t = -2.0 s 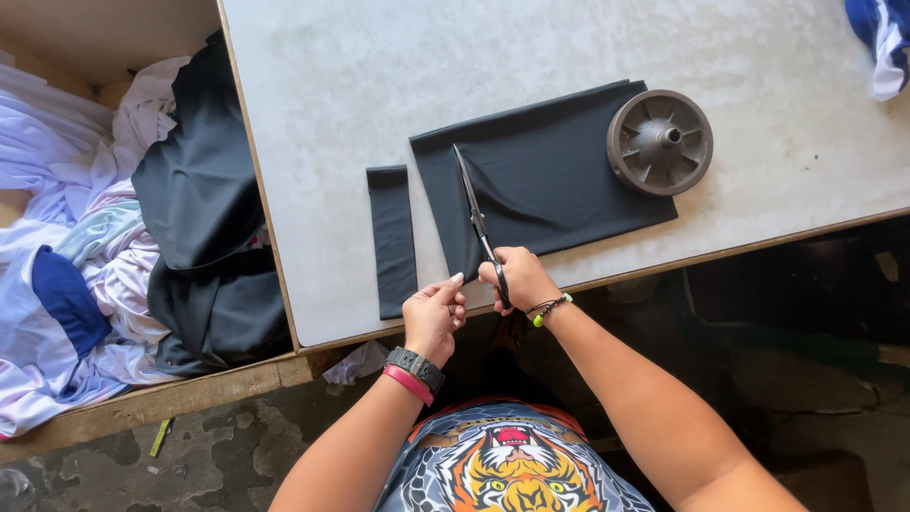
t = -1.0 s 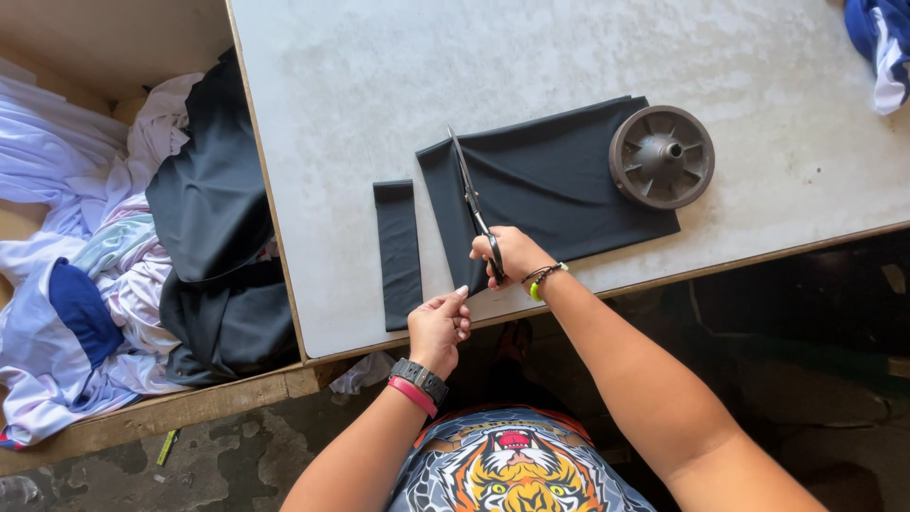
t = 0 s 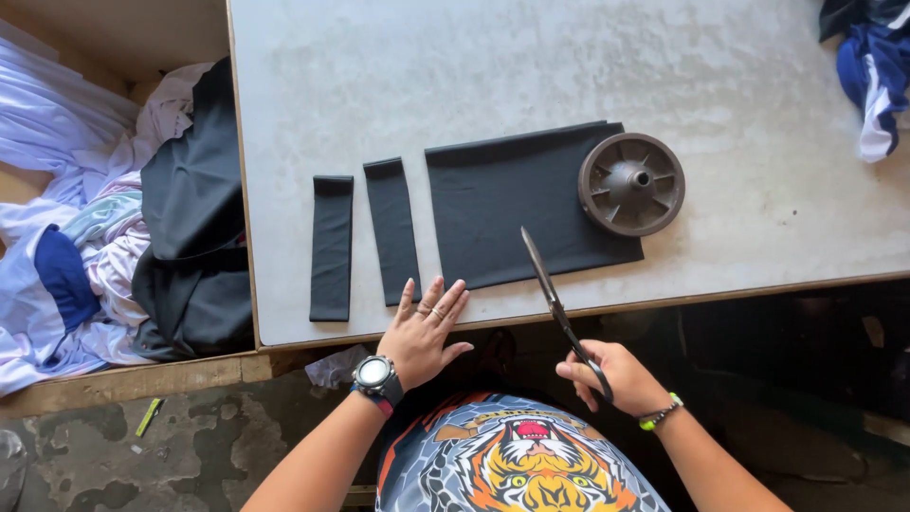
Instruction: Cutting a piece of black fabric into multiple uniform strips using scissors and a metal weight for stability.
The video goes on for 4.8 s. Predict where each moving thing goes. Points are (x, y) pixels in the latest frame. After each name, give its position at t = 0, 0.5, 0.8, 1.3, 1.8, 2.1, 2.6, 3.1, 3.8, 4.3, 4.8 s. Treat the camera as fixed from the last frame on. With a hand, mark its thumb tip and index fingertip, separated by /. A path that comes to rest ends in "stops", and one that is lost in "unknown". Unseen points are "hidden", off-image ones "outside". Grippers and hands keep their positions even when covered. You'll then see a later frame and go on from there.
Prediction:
black-handled scissors: (560, 313) (532, 378) (529, 374) (506, 353) (497, 332) (494, 326) (498, 334) (491, 311) (487, 284) (483, 258) (478, 237)
left hand: (474, 347)/(470, 293) (426, 243)/(464, 267) (435, 245)/(468, 271) (428, 241)/(463, 264) (468, 278)/(466, 276) (463, 289)/(461, 284) stops
right hand: (558, 368)/(566, 375) (530, 438)/(527, 449) (524, 435)/(534, 451) (501, 413)/(510, 426) (487, 388)/(496, 402) (483, 383)/(493, 397) (489, 389)/(502, 411) (480, 365)/(491, 380) (476, 337)/(489, 350) (473, 309)/(485, 322) (470, 286)/(482, 299)

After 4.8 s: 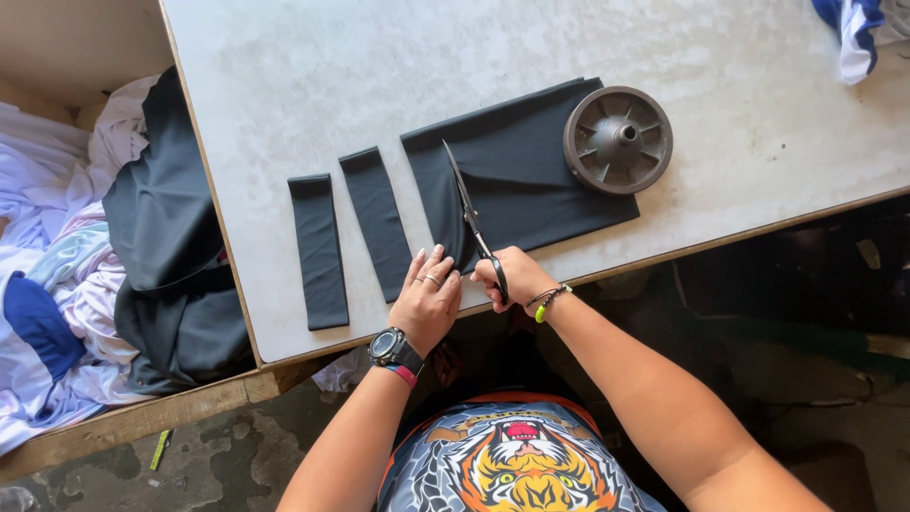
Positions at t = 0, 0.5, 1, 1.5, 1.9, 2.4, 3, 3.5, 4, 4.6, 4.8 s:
black-handled scissors: (471, 219) (465, 201) (460, 185) (466, 181) (572, 248) (590, 338) (578, 345) (585, 339) (539, 306) (535, 293) (534, 292)
folded black fabric piece: (513, 174) (513, 173) (515, 173) (534, 172) stops
black fabric strip: (377, 223) (377, 223) (377, 223) (377, 223) (378, 225) (330, 202) stops
black fabric strip: hidden hidden hidden (441, 215) (443, 228) (374, 205) stops
left hand: (461, 280)/(459, 273) (461, 280)/(458, 274) (461, 282)/(459, 274) (467, 291)/(457, 289) (484, 246)/(441, 208) (498, 272)/(481, 223) (451, 224)/(491, 239) (463, 219)/(502, 241) (457, 218)/(499, 236) (495, 256)/(490, 238) (495, 257)/(488, 238)
right hand: (469, 271)/(484, 283) (464, 253)/(478, 263) (459, 233)/(471, 246) (467, 231)/(485, 240) (566, 310)/(583, 332) (598, 395)/(617, 407) (583, 400)/(602, 409) (590, 396)/(605, 406) (543, 364)/(552, 373) (536, 351)/(542, 355) (534, 349)/(540, 354)

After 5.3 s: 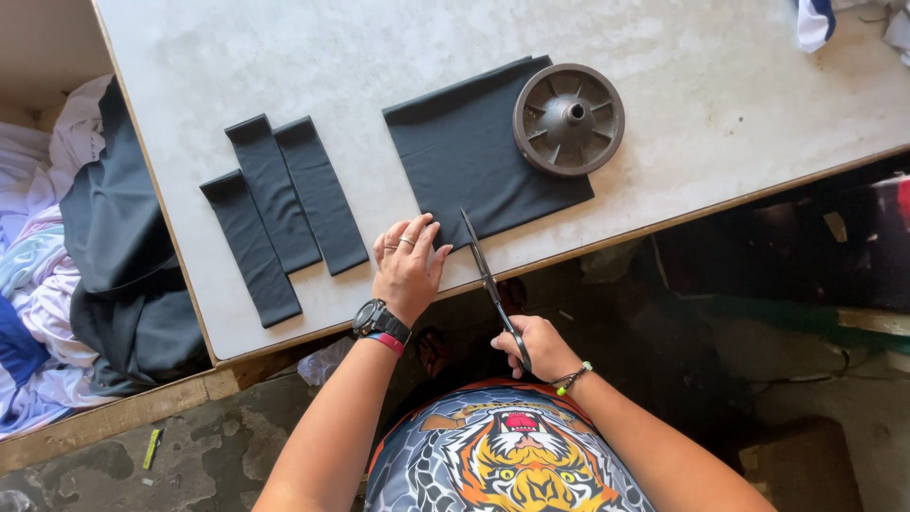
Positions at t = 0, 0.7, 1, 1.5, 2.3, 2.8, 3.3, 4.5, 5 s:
black-handled scissors: (492, 287) (479, 255) (469, 229) (458, 202) (450, 180) (442, 162) (441, 161) (577, 291) (573, 297)
folded black fabric piece: (482, 152) (483, 154) (483, 155) (482, 154) (484, 153) (483, 155) (484, 155) (502, 152) (502, 152)
black fabric strip: (250, 249) (250, 249) (250, 249) (250, 249) (250, 249) (250, 249) (250, 249) (240, 254) (228, 256)
left hand: (447, 247)/(435, 224) (450, 248)/(436, 226) (450, 249)/(437, 226) (450, 249)/(437, 227) (451, 251)/(438, 229) (451, 252)/(438, 231) (452, 252)/(439, 231) (289, 221)/(228, 210) (343, 228)/(285, 192)
right hand: (496, 343)/(504, 353) (482, 312)/(493, 320) (471, 284)/(480, 293) (459, 252)/(471, 263) (455, 233)/(465, 241) (442, 212)/(455, 223) (441, 211)/(452, 220) (582, 349)/(597, 358) (578, 354)/(594, 361)

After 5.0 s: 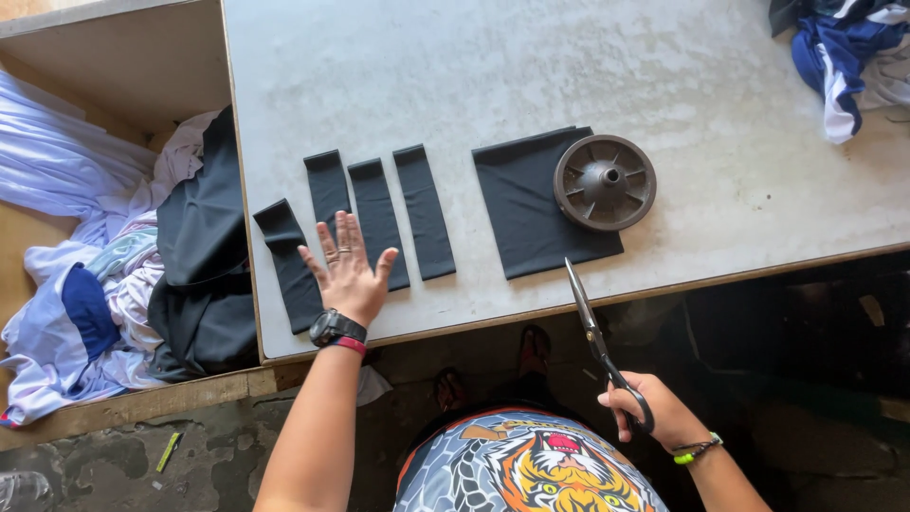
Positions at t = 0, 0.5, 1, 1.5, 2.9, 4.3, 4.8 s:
black-handled scissors: (597, 341) (598, 356) (584, 360) (580, 358) (550, 318) (568, 336) (552, 308)
left hand: (393, 252)/(348, 216) (459, 270)/(430, 225) (481, 251)/(511, 256) (487, 234)/(521, 252) (511, 276)/(517, 271) (511, 272)/(513, 264) (528, 274)/(519, 267)
right hand: (598, 397)/(614, 407) (598, 412)/(614, 420) (590, 418)/(603, 426) (586, 417)/(596, 424) (547, 376)/(553, 383) (575, 393)/(578, 400) (552, 360)/(558, 366)

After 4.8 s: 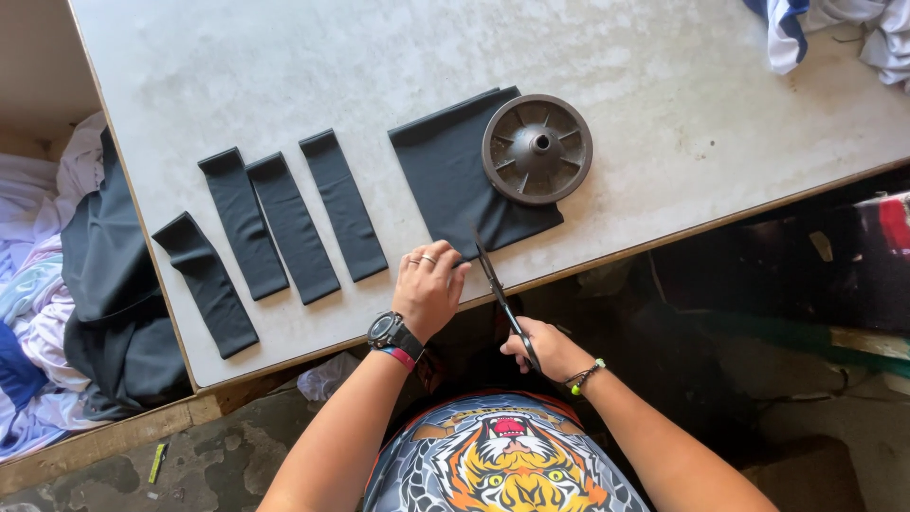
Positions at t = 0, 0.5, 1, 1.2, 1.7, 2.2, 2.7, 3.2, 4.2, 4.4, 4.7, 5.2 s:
black-handled scissors: (499, 293) (493, 281) (493, 284) (494, 284) (493, 285) (483, 261) (475, 240) (467, 220) (456, 197) (454, 188) (463, 207) (454, 182)
right hand: (503, 348)/(511, 352) (493, 339)/(504, 345) (496, 343)/(505, 348) (495, 342)/(505, 348) (497, 340)/(509, 349) (484, 319)/(496, 327) (477, 292)/(488, 304) (469, 272)/(481, 282) (457, 247)/(469, 257) (454, 239)/(465, 251) (465, 257)/(477, 268) (456, 231)/(467, 242)

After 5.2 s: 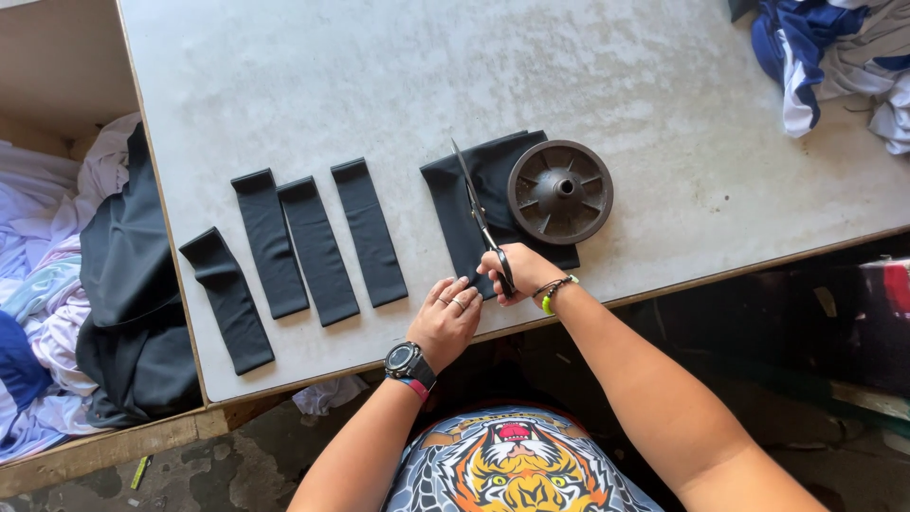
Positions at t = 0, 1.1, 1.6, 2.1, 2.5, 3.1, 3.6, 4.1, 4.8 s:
black-handled scissors: (479, 216) (590, 138) (550, 156) (611, 132) (614, 153) (636, 280) (585, 358) (585, 359) (556, 335)
round metal weight: (560, 192) (559, 192) (557, 194) (604, 177) (608, 191) stops
folded black fabric piece: (498, 213) (519, 210) stops
black fabric strip: hidden (453, 234) (426, 234) stops
left hand: (481, 308)/(482, 299) (485, 275)/(455, 234) (529, 304)/(530, 274) (528, 307)/(526, 278) (528, 307)/(527, 281) (500, 295)/(491, 279) (486, 252)/(518, 269) (484, 247)/(518, 267) (487, 246)/(513, 262)
right hand: (478, 264)/(487, 274) (562, 194)/(584, 201) (561, 205)/(580, 198) (600, 187)/(629, 180) (604, 199)/(634, 200) (620, 332)/(651, 335) (584, 409)/(611, 420) (584, 409)/(604, 417) (560, 395)/(571, 400)

